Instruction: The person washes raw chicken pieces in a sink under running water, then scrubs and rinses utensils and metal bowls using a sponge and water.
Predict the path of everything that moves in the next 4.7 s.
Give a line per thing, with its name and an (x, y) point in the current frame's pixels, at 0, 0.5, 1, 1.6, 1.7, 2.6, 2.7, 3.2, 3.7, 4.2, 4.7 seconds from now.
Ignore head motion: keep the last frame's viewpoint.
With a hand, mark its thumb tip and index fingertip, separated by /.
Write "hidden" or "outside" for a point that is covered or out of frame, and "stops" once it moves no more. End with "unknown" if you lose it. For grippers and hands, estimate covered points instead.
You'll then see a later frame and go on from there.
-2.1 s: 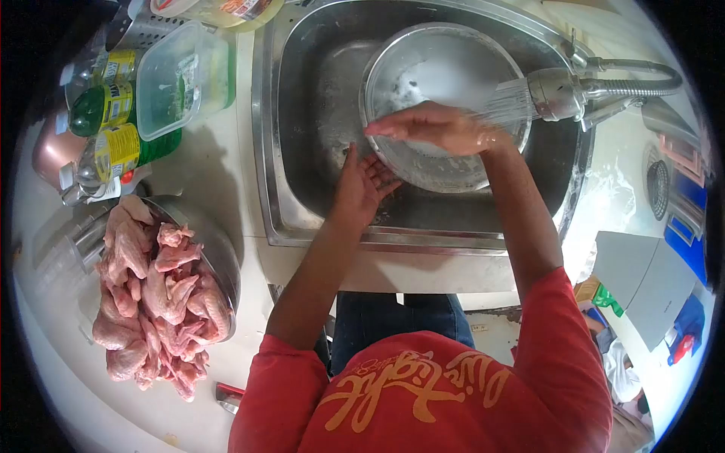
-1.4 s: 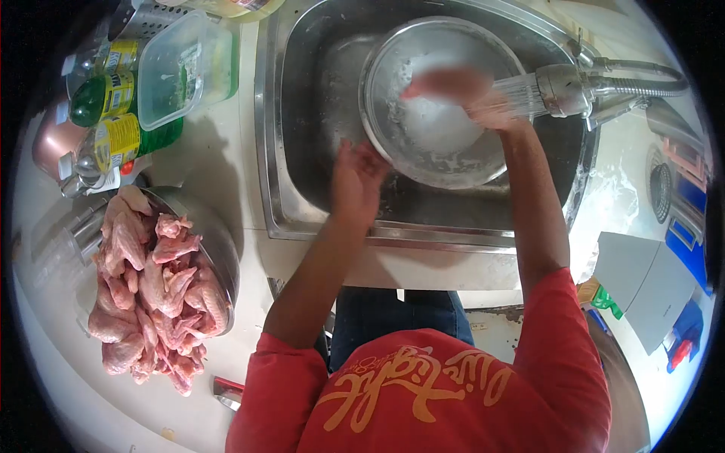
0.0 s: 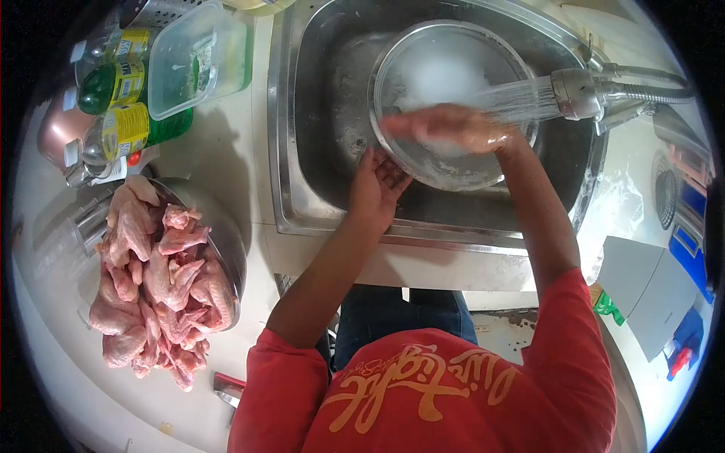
empty stainless steel bowl: (453, 104) (452, 104) (445, 100) (450, 98) (450, 99) (452, 100) (454, 99) (441, 101) stops
left hand: (368, 147)/(389, 148) (367, 136)/(377, 133) (346, 146)/(368, 140) (368, 147)/(391, 143) (363, 145)/(389, 142) (369, 140)/(410, 150) (364, 137)/(405, 148) (340, 140)/(377, 142) (343, 145)/(386, 152) (340, 146)/(386, 155) (345, 146)/(377, 153)
right hand: (416, 131)/(391, 121) (438, 99)/(415, 95) (428, 101)/(407, 102) (420, 106)/(398, 102) (417, 134)/(397, 128) (435, 101)/(417, 95) (429, 141)/(413, 143) (437, 105)/(420, 99) (444, 105)/(429, 101) (447, 146)/(435, 148) (450, 147)/(443, 156)

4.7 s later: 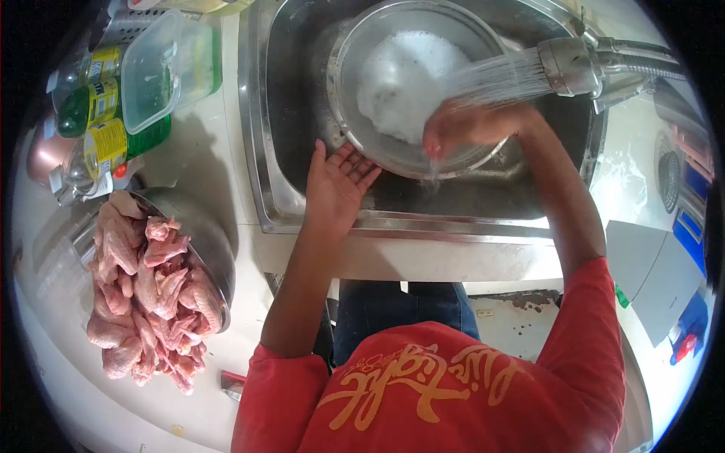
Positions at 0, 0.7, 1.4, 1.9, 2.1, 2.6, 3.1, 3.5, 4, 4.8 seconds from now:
empty stainless steel bowl: (417, 88) (418, 99) (351, 68) (321, 17) (357, 28) (430, 101) (434, 98) (439, 97) (435, 91) (412, 73)
chrome faucet spray head: (569, 66) (569, 66) (569, 66) (569, 66) (569, 66) (569, 66) (560, 56) (563, 50) stops
left hand: (320, 139)/(357, 143) (364, 132)/(349, 140) (342, 127)/(326, 138) (325, 116)/(302, 148) (343, 128)/(319, 158) (350, 112)/(339, 126) (350, 100)/(346, 117) (346, 97)/(350, 111) (354, 106)/(346, 109) (341, 110)/(333, 109)
right hand: (431, 132)/(425, 143) (447, 126)/(449, 120) (428, 63)/(420, 66) (514, 67)/(497, 53) (513, 70)/(496, 56) (541, 87)/(533, 59) (582, 53)/(560, 18) (588, 40)/(562, 14) (365, 93)/(362, 79) (370, 145)/(362, 133)

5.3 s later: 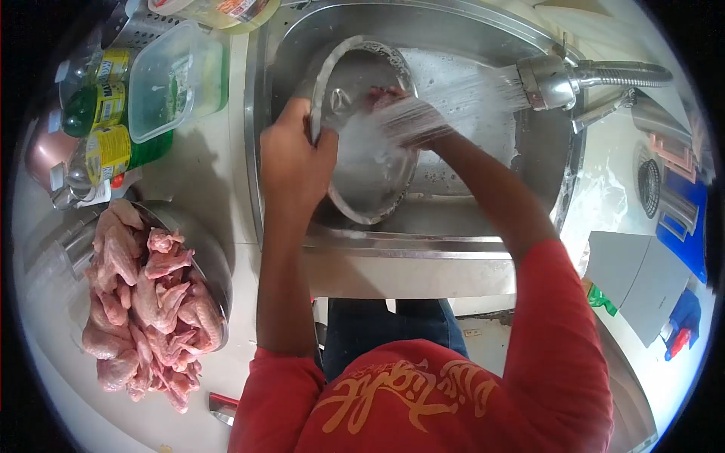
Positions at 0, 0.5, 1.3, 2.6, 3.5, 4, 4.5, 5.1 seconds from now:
empty stainless steel bowl: (360, 129) (346, 102) (458, 138) (401, 151) (355, 60) (334, 63) (309, 58) (316, 61)
left hand: (324, 129)/(314, 126) (399, 199)/(344, 122) (482, 103)/(467, 52) (323, 75)/(353, 87) (315, 132)/(314, 91) (303, 132)/(288, 111) (287, 139)/(273, 119) (317, 167)/(313, 158)
right hand: (381, 141)/(365, 116) (356, 130)/(357, 97) (545, 131)/(520, 146) (451, 165)/(463, 161) (393, 111)/(387, 104) (406, 114)/(399, 123) (569, 33)/(559, 29) (569, 50)/(580, 32)

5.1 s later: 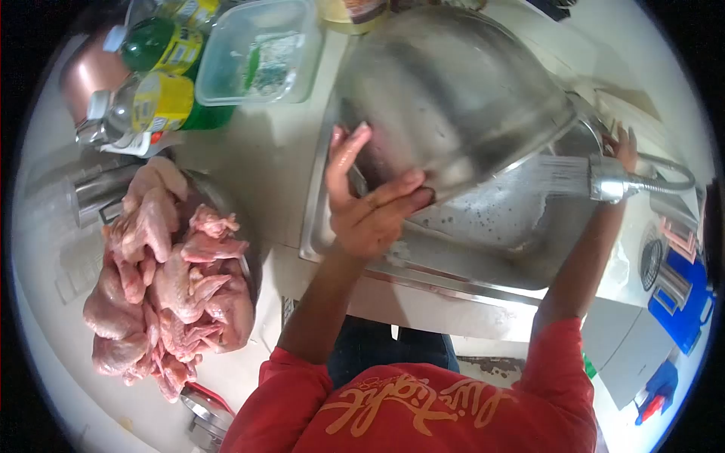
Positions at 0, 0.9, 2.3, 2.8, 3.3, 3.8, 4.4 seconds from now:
empty stainless steel bowl: (451, 104) (440, 140) (429, 128) (482, 160) (482, 168) (477, 182) (465, 189)
yellow-green sponge: (266, 65) (262, 65) (429, 156) (429, 185) (444, 190) (440, 193) hidden
left hand: (422, 201)/(423, 192) (410, 176)/(419, 157) (478, 179)/(506, 127) (495, 139)/(513, 129) (495, 145)/(514, 126) (502, 159)/(518, 139) (492, 167)/(502, 147)
right hand: (613, 135)/(626, 120) (278, 75)/(261, 55) (441, 168)/(436, 153) (436, 201)/(437, 189) (453, 199)/(449, 189) (446, 205)/(444, 202) (447, 212)/(446, 210)

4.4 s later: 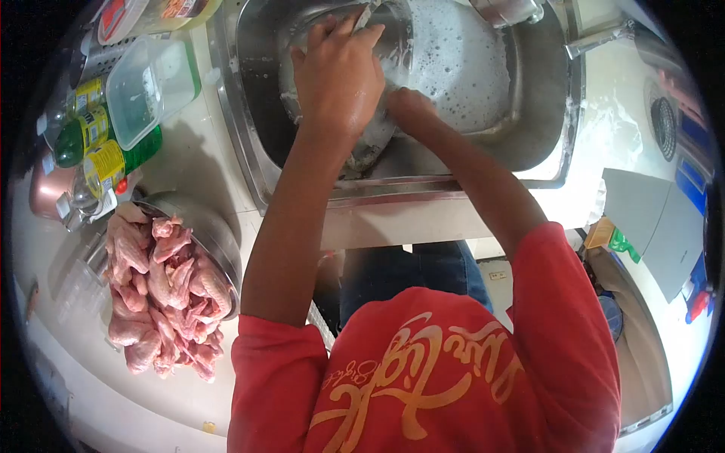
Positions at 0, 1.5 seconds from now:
right hand: (394, 116)/(394, 115) (383, 146)/(373, 139)

